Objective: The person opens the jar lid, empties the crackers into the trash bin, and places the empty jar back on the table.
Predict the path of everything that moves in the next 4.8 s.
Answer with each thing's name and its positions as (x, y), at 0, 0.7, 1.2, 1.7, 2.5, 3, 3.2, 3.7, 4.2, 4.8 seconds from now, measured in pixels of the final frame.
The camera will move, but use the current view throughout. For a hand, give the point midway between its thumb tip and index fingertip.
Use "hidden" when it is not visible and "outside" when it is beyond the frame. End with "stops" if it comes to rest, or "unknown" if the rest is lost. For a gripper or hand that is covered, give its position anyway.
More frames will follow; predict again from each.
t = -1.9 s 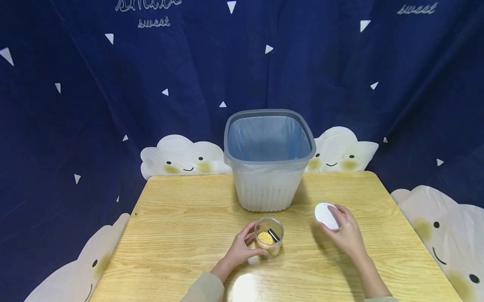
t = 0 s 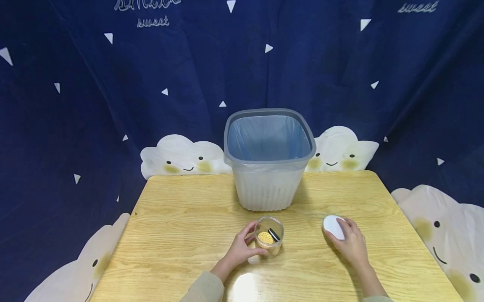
right hand: (334, 225) (334, 228) (333, 230) (333, 230) (334, 224) (335, 203) (335, 193) (334, 164) (329, 150) (323, 135)

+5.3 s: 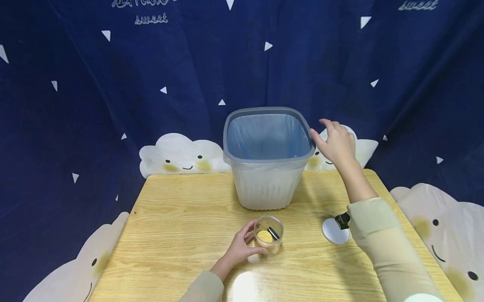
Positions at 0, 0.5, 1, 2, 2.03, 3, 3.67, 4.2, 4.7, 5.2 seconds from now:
clear plastic jar: (268, 236) (268, 235) (268, 235) (267, 235) (267, 235) (268, 235) (268, 235) (263, 234) (253, 229) (243, 223)
yellow crackers with dark sandwich cookie: (267, 236) (267, 235) (267, 235) (267, 235) (267, 235) (267, 235) (267, 236) (263, 236) (253, 229) (242, 225)
left hand: (264, 234) (264, 234) (265, 234) (265, 235) (265, 235) (268, 235) (269, 234) (266, 234) (256, 228) (246, 221)

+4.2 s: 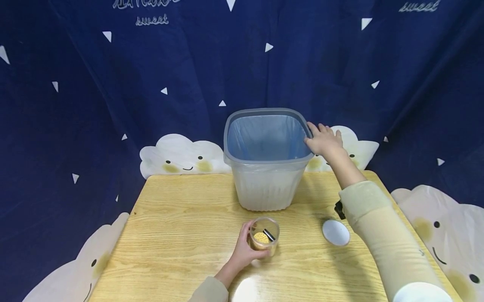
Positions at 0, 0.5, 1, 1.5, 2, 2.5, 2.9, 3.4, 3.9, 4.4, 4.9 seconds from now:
clear plastic jar: (263, 236) (253, 230) (243, 224) (235, 220) (222, 209) (210, 198) (203, 188) (196, 170) (197, 159) (199, 148) (205, 141)
yellow crackers with dark sandwich cookie: (263, 237) (253, 230) (242, 226) (235, 222) (222, 211) (210, 201) (203, 193) (196, 176) (196, 165) (198, 155) (202, 148)
left hand: (266, 236) (256, 229) (246, 222) (239, 219) (225, 208) (213, 197) (207, 187) (199, 172) (200, 160) (201, 149) (208, 141)

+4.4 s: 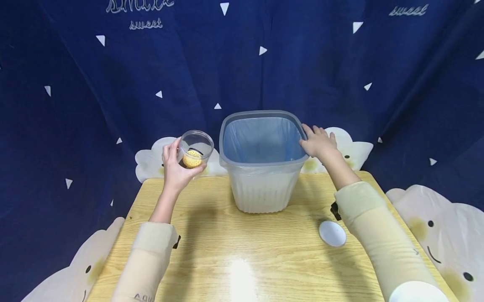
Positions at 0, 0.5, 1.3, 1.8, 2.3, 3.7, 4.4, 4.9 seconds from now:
clear plastic jar: (194, 151) (200, 144) (211, 132) (218, 127) (222, 127) (226, 124) (230, 124) (234, 125)
yellow crackers with dark sandwich cookie: (193, 158) (197, 151) (208, 139) (215, 134) (221, 133) (238, 132) (241, 134) (244, 137)
left hand: (196, 152) (203, 144) (213, 132) (221, 128) (227, 127) (240, 126) (242, 129) (246, 128)

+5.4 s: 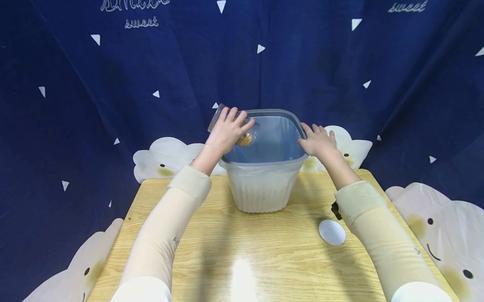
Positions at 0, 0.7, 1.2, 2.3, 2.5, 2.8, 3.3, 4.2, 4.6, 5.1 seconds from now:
clear plastic jar: (234, 125) (233, 123) (234, 123) (237, 119) (237, 120) (235, 119) (233, 116) (232, 116) (225, 118) (216, 124)
left hand: (245, 127) (247, 127) (249, 127) (253, 124) (254, 125) (252, 123) (248, 120) (242, 115) (235, 120) (228, 125)

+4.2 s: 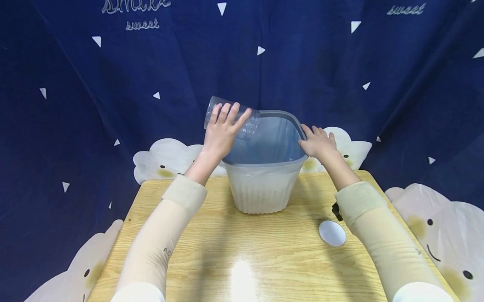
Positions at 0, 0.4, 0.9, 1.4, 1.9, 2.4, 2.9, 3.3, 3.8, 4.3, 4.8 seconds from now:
clear plastic jar: (232, 117) (225, 119) (216, 125) (211, 134) (213, 144) (212, 156) (214, 170) (217, 183) (226, 196) (231, 205) (239, 215)
left hand: (243, 117) (236, 121) (229, 126) (221, 132) (217, 143) (216, 156) (217, 170) (220, 183) (227, 196) (233, 205) (241, 214)

